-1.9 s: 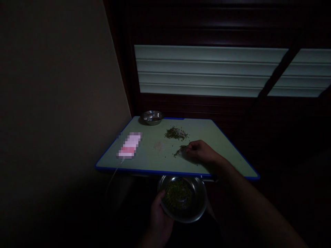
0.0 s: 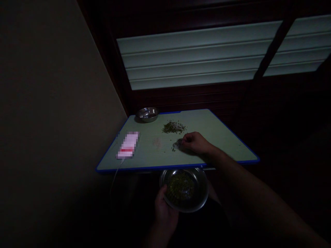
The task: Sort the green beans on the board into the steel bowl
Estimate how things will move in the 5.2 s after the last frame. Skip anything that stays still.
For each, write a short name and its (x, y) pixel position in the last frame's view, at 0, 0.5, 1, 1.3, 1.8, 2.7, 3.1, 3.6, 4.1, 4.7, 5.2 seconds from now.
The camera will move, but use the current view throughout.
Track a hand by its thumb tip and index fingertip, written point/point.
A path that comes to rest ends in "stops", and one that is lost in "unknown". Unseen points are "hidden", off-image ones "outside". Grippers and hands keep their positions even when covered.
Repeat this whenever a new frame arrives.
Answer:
clear plastic spoon: (177, 144) (176, 145) (170, 146) (167, 150) (169, 158) (179, 145) (181, 143) (177, 145) (174, 135) (175, 138) (174, 138)
right hand: (181, 145)/(183, 145) (180, 145)/(183, 146) (177, 147)/(177, 147) (176, 150)/(173, 150) (179, 159)/(176, 160) (184, 147)/(185, 148) (187, 144)/(188, 145) (182, 144)/(184, 145) (179, 136)/(178, 136) (182, 137)/(181, 138) (181, 138)/(180, 140)

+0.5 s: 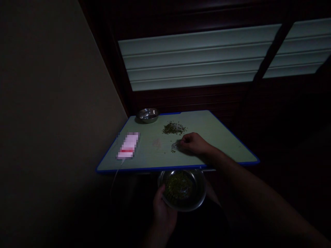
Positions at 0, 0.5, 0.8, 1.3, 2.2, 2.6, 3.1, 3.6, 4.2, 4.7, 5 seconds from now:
clear plastic spoon: (175, 145) (170, 147) (167, 151) (169, 159) (178, 146) (181, 144) (177, 145) (173, 136) (175, 139) (174, 139) (171, 142)
right hand: (180, 146)/(182, 146) (176, 147)/(177, 148) (175, 151)/(172, 151) (178, 160)/(176, 160) (184, 148)/(185, 148) (186, 144)/(187, 146) (182, 145)/(184, 146) (179, 136)/(178, 137) (182, 138)/(181, 139) (180, 139)/(179, 141) (176, 141)/(178, 143)

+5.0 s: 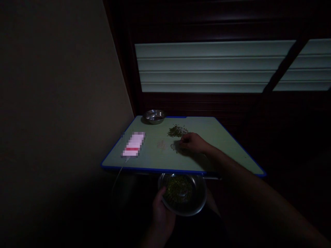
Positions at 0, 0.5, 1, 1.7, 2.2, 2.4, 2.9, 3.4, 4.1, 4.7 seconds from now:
clear plastic spoon: (175, 145) (175, 145) (175, 146) (174, 152) (174, 155) (174, 156) (176, 161) (179, 161) (180, 159) (167, 144)
right hand: (180, 145)/(182, 146) (180, 144)/(182, 147) (180, 148)/(178, 142) (179, 155)/(177, 149) (180, 158)/(177, 151) (181, 159)/(177, 153) (183, 164)/(178, 157) (186, 164)/(185, 156) (187, 162)/(188, 155) (174, 146)/(177, 144)

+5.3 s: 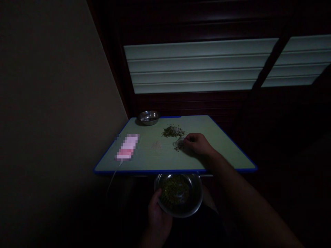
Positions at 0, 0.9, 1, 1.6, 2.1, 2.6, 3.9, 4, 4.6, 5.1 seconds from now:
clear plastic spoon: (178, 143) (180, 144) (180, 144) (180, 144) (177, 146) (178, 144) (177, 146) (176, 146) (176, 147) (174, 150)
right hand: (182, 141)/(185, 144) (183, 144)/(187, 146) (183, 143)/(187, 145) (183, 143)/(186, 145) (181, 145)/(184, 147) (182, 143)/(185, 146) (180, 145)/(183, 147) (181, 145)/(183, 147) (180, 147)/(183, 148) (178, 149)/(181, 150)

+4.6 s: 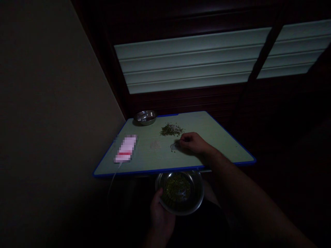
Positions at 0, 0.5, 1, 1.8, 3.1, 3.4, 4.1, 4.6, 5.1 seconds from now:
clear plastic spoon: (175, 145) (173, 148) (176, 143) (173, 143) (173, 143) (172, 144) (173, 144) (172, 150) (183, 139)
right hand: (179, 144)/(182, 145) (177, 147)/(180, 148) (180, 142)/(184, 144) (178, 141)/(180, 144) (178, 142)/(180, 144) (177, 142)/(179, 145) (177, 144)/(180, 146) (177, 147)/(180, 148) (188, 139)/(189, 141)

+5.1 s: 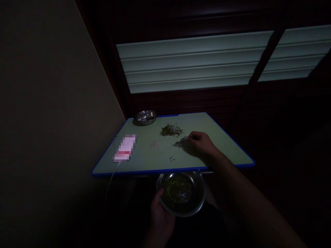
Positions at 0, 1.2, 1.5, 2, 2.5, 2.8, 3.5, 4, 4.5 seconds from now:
clear plastic spoon: (183, 140) (178, 145) (178, 146) (182, 143) (179, 146) (180, 145) (178, 146) stops
right hand: (188, 139)/(189, 142) (184, 143)/(186, 146) (184, 146)/(186, 148) (187, 142)/(187, 145) (184, 144)/(186, 146) (185, 144)/(187, 147) (183, 143)/(185, 147) (180, 147)/(181, 150) (182, 146)/(183, 149)

